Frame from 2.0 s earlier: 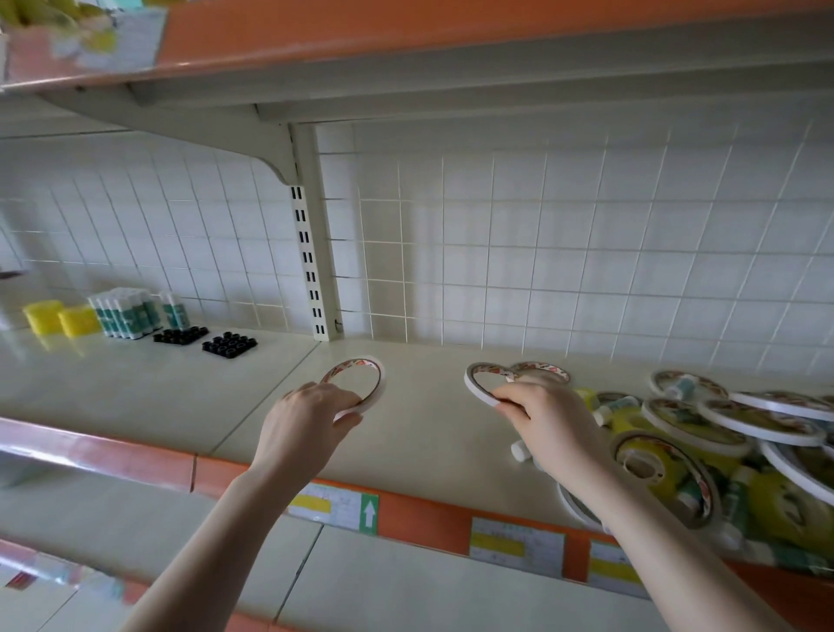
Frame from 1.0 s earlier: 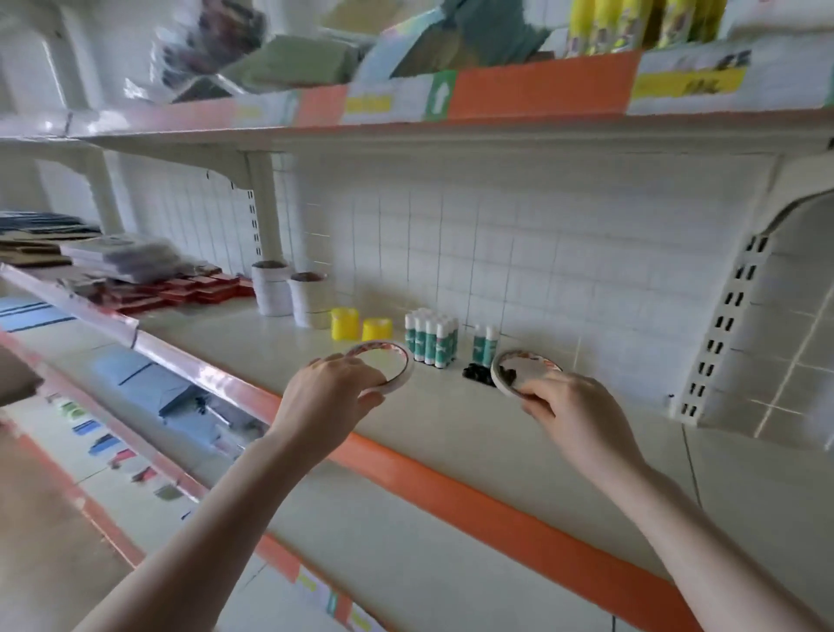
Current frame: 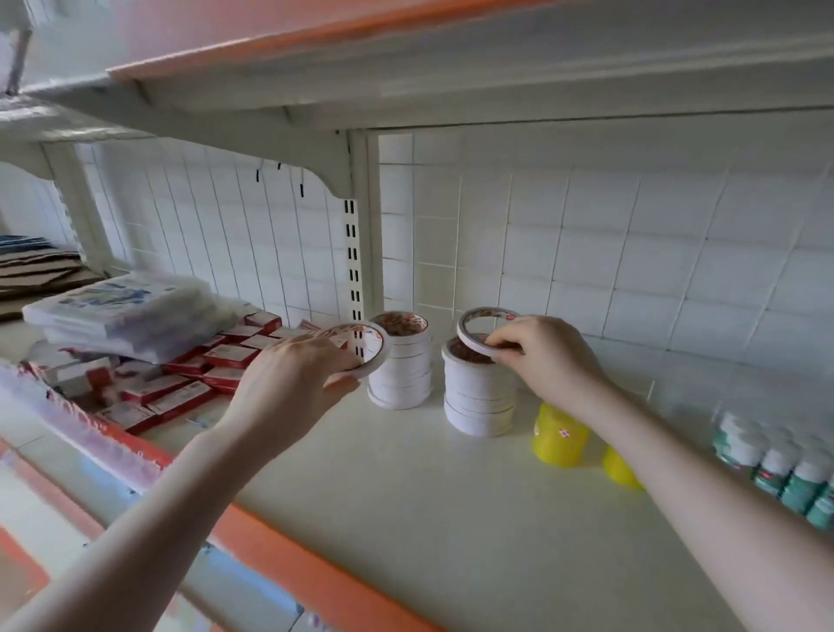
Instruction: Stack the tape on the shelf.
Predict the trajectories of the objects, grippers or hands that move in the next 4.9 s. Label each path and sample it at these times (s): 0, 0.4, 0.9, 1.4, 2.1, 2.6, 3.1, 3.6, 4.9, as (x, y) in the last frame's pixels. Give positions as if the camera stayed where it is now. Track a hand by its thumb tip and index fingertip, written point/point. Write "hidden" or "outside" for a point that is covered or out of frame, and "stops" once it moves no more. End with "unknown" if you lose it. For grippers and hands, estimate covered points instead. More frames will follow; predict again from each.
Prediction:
white tape roll: (352, 349) (339, 315) (350, 304) (366, 302) (385, 307) (396, 314) (401, 317) (426, 335) hidden
white tape roll: (493, 331) (469, 337) (473, 341) (475, 343) (478, 343) (480, 343) (484, 346) (484, 346) hidden
left hand: (349, 386)/(350, 373) (340, 350)/(334, 347) (353, 338)/(350, 336) (367, 337)/(364, 331) (389, 327)/(390, 324) (396, 335)/(406, 332) (398, 340)/(410, 327) (524, 433)/(521, 397) unknown
right hand: (492, 348)/(485, 349) (467, 350)/(459, 350) (476, 357)/(466, 353) (473, 367)/(466, 354) (484, 365)/(471, 354) (483, 365)/(475, 352) (551, 371)/(546, 360) outside unknown

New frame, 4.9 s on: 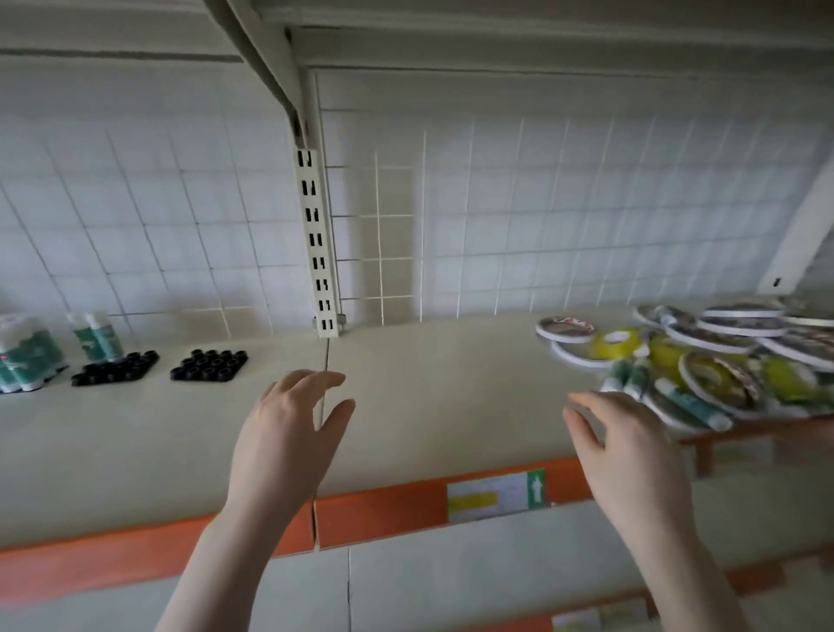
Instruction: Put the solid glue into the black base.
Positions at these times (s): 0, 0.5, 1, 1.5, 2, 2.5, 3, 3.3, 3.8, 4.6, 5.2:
green and white glue stick: (615, 379) (615, 379) (615, 379) (614, 373) (603, 383) (569, 398) (558, 395) (557, 397) (554, 394) (535, 388) (253, 419)
green and white glue stick: (637, 382) (637, 382) (637, 382) (637, 382) (637, 382) (637, 382) (629, 387) (626, 386) (616, 379) (612, 365) (378, 387)
left hand: (346, 399)/(342, 376) (479, 375)/(472, 355) (622, 358)/(610, 340) (616, 369)/(614, 360) (613, 390)/(616, 359) (582, 376)/(578, 360) (564, 398)/(554, 382) (553, 400)/(546, 395) (548, 401)/(547, 402) (531, 386)/(519, 373) (235, 412)/(228, 379)
right hand: (573, 419)/(574, 405) (704, 387)/(697, 381) (787, 342)/(777, 340) (753, 363)/(748, 349) (751, 357)/(738, 347) (689, 352)/(687, 342) (626, 385)/(626, 387) (627, 371)/(598, 372) (628, 359)/(605, 358) (609, 371)/(599, 348) (381, 383)/(385, 359)

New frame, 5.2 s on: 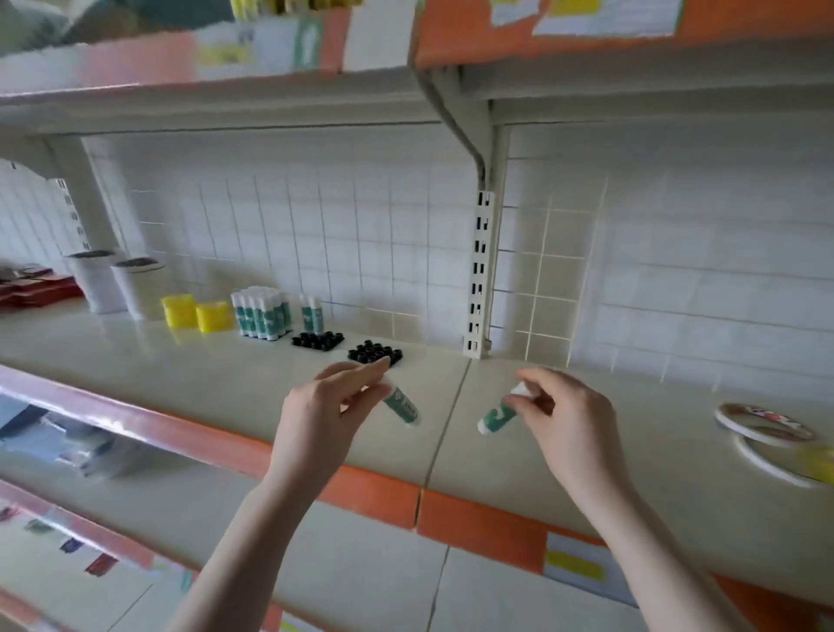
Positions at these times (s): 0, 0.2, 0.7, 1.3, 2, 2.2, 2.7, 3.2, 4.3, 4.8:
green and white glue stick: (396, 400) (318, 383) (236, 339) (234, 333) (241, 335) (246, 326) (312, 299) (335, 316) stops
green and white glue stick: (503, 410) (426, 385) (331, 320) (333, 317) (326, 317) stops
left hand: (386, 390)/(387, 363) (304, 369)/(305, 350) (229, 324)/(232, 315) (226, 317)/(231, 310) (234, 321)/(238, 313) (240, 310)/(244, 304) (314, 276)/(316, 273) (339, 297)/(341, 293) (343, 302)/(342, 299) (341, 299)/(344, 289)
right hand: (508, 408)/(517, 387) (425, 371)/(428, 356) (323, 302)/(326, 290) (325, 299)/(334, 295) (326, 308)/(323, 290) (334, 299)/(338, 280) (379, 328)/(383, 322) stops

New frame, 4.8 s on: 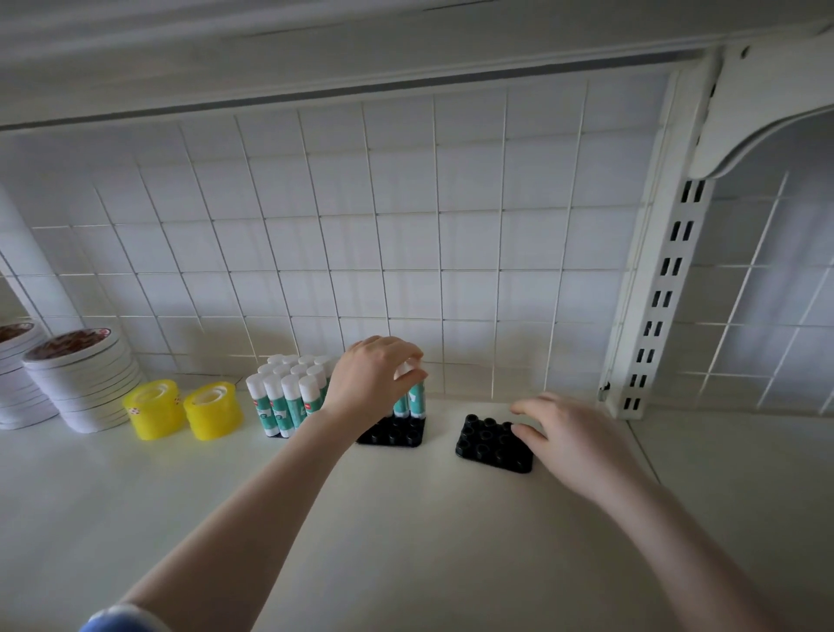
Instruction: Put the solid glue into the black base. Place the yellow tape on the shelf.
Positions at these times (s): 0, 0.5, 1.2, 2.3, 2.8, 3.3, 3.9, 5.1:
yellow tape roll: hidden hidden outside outside outside outside outside (235, 440)
left hand: (424, 364)/(421, 346) (396, 407)/(388, 382) (729, 548)/(685, 487) outside outside outside outside (51, 536)/(66, 529)
right hand: (508, 412)/(501, 392) (599, 423)/(594, 410) outside outside outside outside outside (220, 468)/(238, 445)

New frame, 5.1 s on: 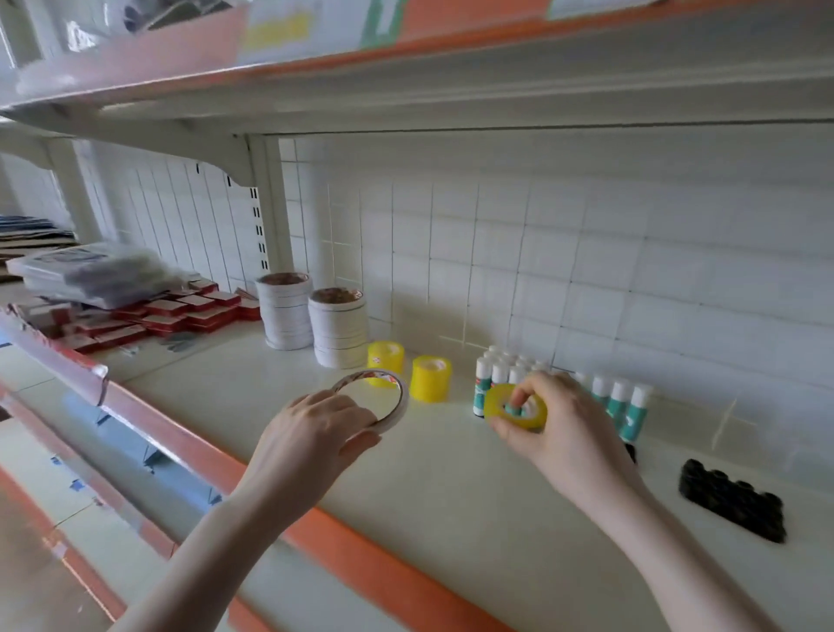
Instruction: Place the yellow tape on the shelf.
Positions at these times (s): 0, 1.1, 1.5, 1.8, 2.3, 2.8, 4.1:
small white tape roll: (369, 400) (304, 349) (304, 349) (306, 343) (296, 336) (221, 287) (250, 263)
yellow tape roll: (516, 408) (432, 362) stops
left hand: (378, 435)/(371, 434) (324, 388)/(322, 397) (322, 387)/(321, 396) (325, 383)/(324, 391) (318, 376)/(316, 383) (255, 326)/(256, 330) (280, 283)/(283, 284)
right hand: (489, 427)/(518, 413) (417, 368)/(426, 335) (422, 369)/(425, 340) (423, 374)/(425, 344) (410, 374)/(422, 342) (344, 332)/(347, 324) (306, 361)/(316, 361)

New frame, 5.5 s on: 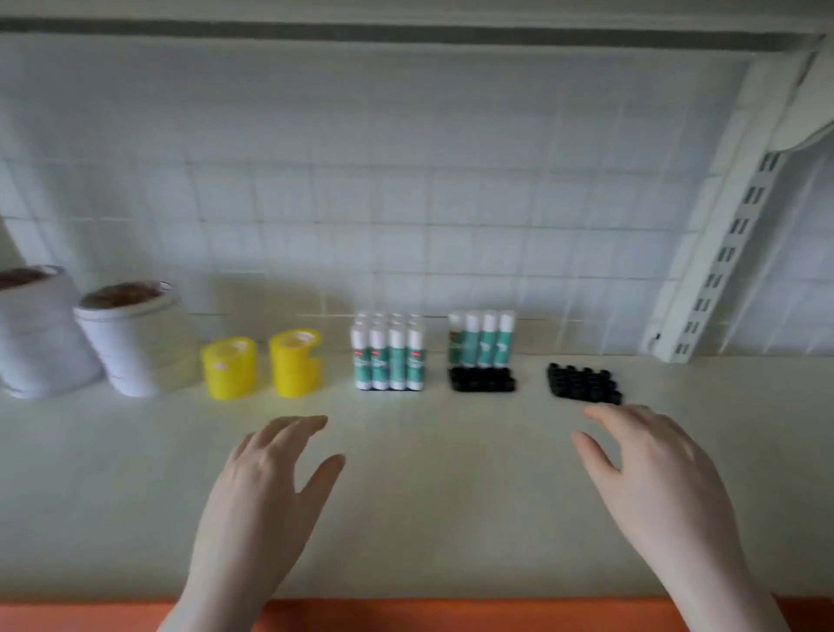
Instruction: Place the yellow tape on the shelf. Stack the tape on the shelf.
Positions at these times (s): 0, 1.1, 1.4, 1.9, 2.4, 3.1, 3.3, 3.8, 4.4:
left hand: (338, 474)/(328, 433) outside outside outside outside outside outside outside outside
right hand: (584, 452)/(594, 423) outside outside outside outside outside outside outside outside

